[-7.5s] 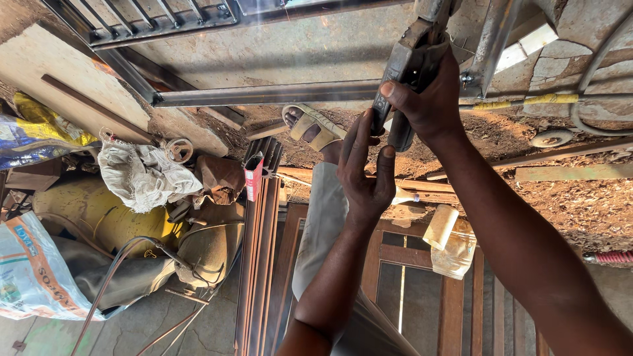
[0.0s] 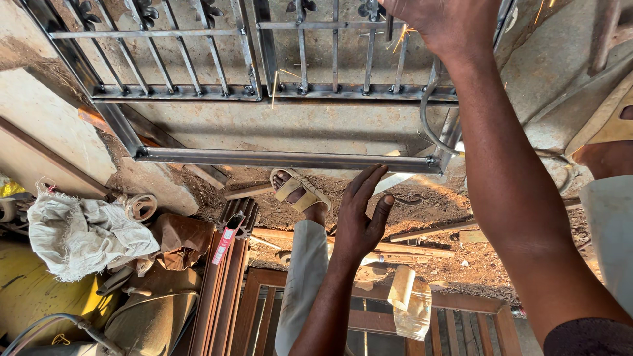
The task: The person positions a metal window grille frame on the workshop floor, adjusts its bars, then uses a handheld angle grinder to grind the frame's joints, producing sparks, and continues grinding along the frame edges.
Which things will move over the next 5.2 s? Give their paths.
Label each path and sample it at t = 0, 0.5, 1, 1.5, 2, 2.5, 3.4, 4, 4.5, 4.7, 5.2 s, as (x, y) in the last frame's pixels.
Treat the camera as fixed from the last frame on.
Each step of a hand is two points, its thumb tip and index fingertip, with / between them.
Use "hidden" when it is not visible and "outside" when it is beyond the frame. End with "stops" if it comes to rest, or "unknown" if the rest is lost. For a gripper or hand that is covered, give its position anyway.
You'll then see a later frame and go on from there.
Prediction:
welding electrode holder with black grip: hidden (392, 72) (286, 198) (287, 217) (381, 87) outside (344, 2) (318, 55) (321, 53) (322, 49) (323, 48)
left hand: (394, 196)/(384, 167) (382, 196)/(359, 161) (292, 226)/(303, 182) (320, 239)/(291, 190) (417, 79)/(348, 84) outside/(324, 1) outside (328, 56)/(324, 49) (330, 55)/(328, 47) (333, 51)/(330, 43) (330, 48)/(328, 39)

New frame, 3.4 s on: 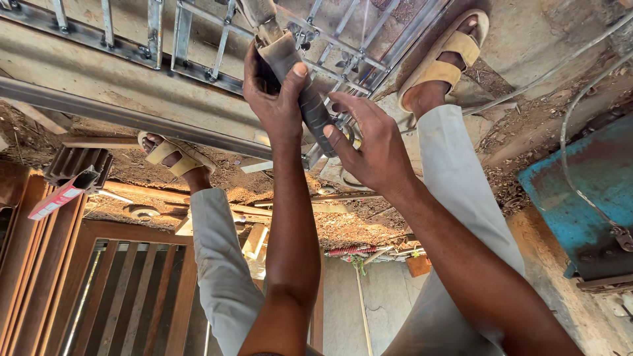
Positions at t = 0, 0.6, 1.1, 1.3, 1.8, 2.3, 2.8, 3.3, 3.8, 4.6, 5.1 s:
welding electrode holder with black grip: (280, 54) (245, 85) (246, 79) (248, 75) (248, 71) (250, 66) (241, 79) (237, 96) (240, 92) (242, 82) (239, 77)
left hand: (303, 67)/(266, 34) (258, 99)/(249, 73) (258, 92)/(252, 69) (261, 89)/(255, 68) (257, 82)/(253, 59) (258, 79)/(254, 55) (252, 94)/(244, 68) (245, 110)/(243, 87) (248, 105)/(246, 83) (249, 94)/(246, 71) (247, 92)/(245, 69)
right hand: (327, 130)/(336, 95) (323, 130)/(332, 93) (320, 132)/(329, 97) (321, 132)/(328, 97) (322, 131)/(328, 96) (320, 131)/(325, 97) stops

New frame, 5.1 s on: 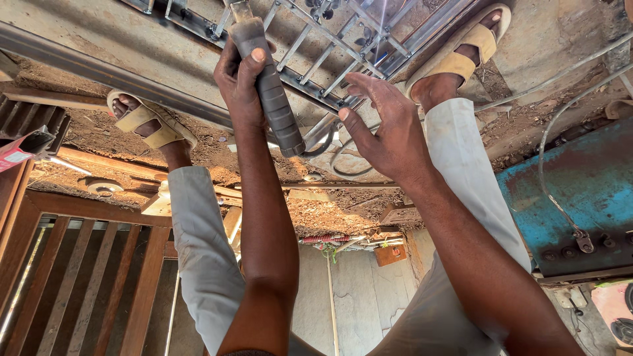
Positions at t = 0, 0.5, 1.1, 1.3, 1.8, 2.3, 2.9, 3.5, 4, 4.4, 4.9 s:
welding electrode holder with black grip: (249, 38) (249, 38) (333, 78) (405, 67) outside outside outside outside outside outside outside
left hand: (260, 56)/(255, 30) (261, 54)/(259, 31) (363, 104)/(308, 43) (437, 94)/(374, 26) outside outside outside outside outside outside outside
right hand: (341, 114)/(351, 74) (344, 114)/(351, 77) (380, 122)/(366, 84) (418, 106)/(406, 62) (420, 93)/(433, 53) (404, 94)/(418, 59) (382, 96)/(396, 63) stops

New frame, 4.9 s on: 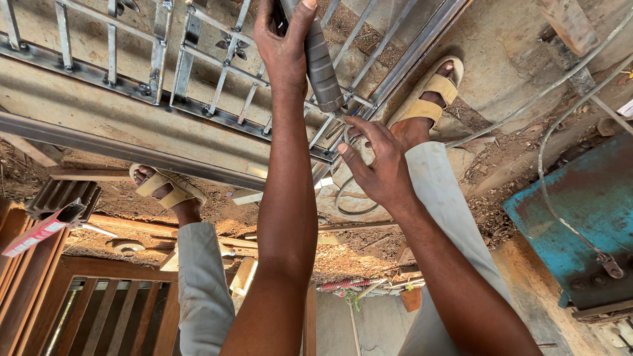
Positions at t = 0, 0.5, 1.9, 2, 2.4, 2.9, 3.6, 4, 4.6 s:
welding electrode holder with black grip: (309, 30) (307, 30) (321, 28) (321, 28) (320, 29) (269, 59) (285, 61) (292, 59) (360, 84)
left hand: (310, 8)/outside (305, 11)/outside outside outside outside (293, 82)/(245, 39) (301, 77)/(273, 52) (313, 80)/(272, 53) (380, 106)/(331, 55)
right hand: (339, 146)/(348, 119) (338, 147)/(348, 118) (343, 145)/(351, 117) (343, 144)/(352, 117) (343, 145)/(351, 117) (337, 150)/(345, 121) (339, 153)/(346, 123) (338, 149)/(350, 116) (354, 133)/(357, 113)

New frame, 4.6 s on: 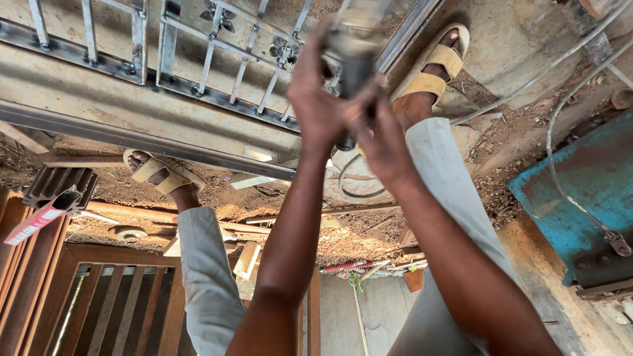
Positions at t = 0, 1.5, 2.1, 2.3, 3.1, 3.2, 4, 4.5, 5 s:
welding electrode holder with black grip: (356, 54) (300, 41) (302, 40) (302, 37) (300, 36) (299, 35) (310, 42) (321, 39) (323, 33)
left hand: (379, 79)/(324, 22) (320, 58)/(302, 36) (321, 55)/(303, 35) (320, 56)/(305, 37) (318, 53)/(306, 34) (318, 53)/(306, 34) (323, 61)/(307, 34) (335, 53)/(324, 34) (337, 50)/(329, 37)
right hand: (351, 109)/(354, 88) (324, 118)/(337, 76) (322, 117)/(338, 72) (325, 119)/(338, 77) (321, 116)/(338, 72) (319, 116)/(336, 69) (320, 125)/(332, 81) (331, 115)/(346, 74) (335, 112)/(350, 71)

